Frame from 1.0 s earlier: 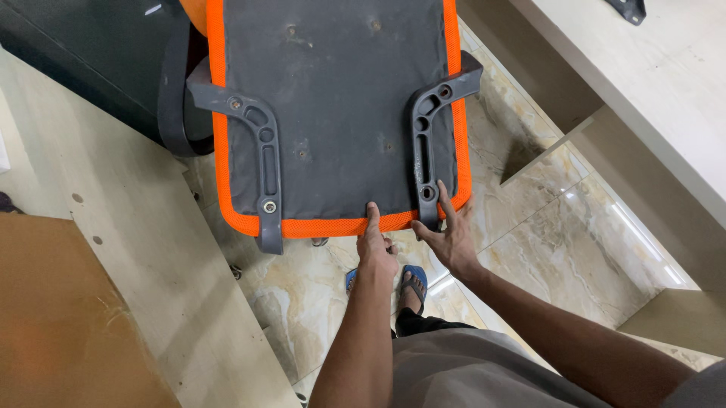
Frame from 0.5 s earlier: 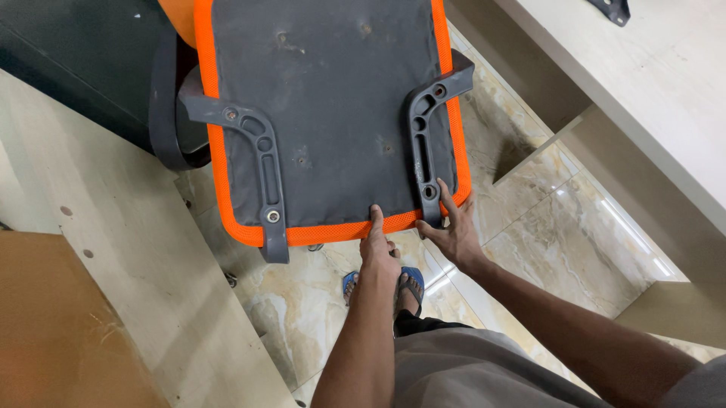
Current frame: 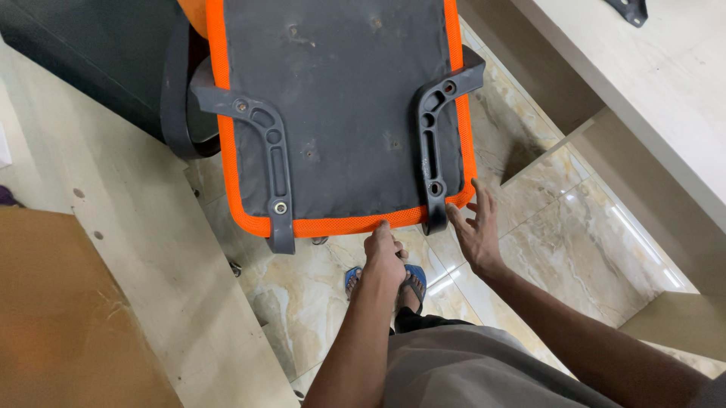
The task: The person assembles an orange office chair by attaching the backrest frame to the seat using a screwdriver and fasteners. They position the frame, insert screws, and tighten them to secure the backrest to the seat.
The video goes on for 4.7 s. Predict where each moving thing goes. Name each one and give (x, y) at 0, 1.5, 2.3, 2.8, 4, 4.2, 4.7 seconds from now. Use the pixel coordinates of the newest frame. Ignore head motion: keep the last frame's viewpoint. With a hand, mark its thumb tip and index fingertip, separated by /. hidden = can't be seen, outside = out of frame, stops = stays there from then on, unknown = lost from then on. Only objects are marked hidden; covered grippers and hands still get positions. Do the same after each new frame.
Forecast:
orange-edged chair seat with armrests: (343, 102) (343, 119) stops
small metal bolt: hidden (440, 219) (445, 207) (438, 201) (445, 205) stops
left hand: (381, 218)/(391, 231) (397, 232)/(406, 229) (412, 219)/(407, 232) (413, 220)/(410, 239) stops
right hand: (446, 206)/(474, 178) (440, 223)/(440, 219) (449, 207)/(448, 209) (446, 207)/(441, 200) (445, 210)/(452, 207) stops

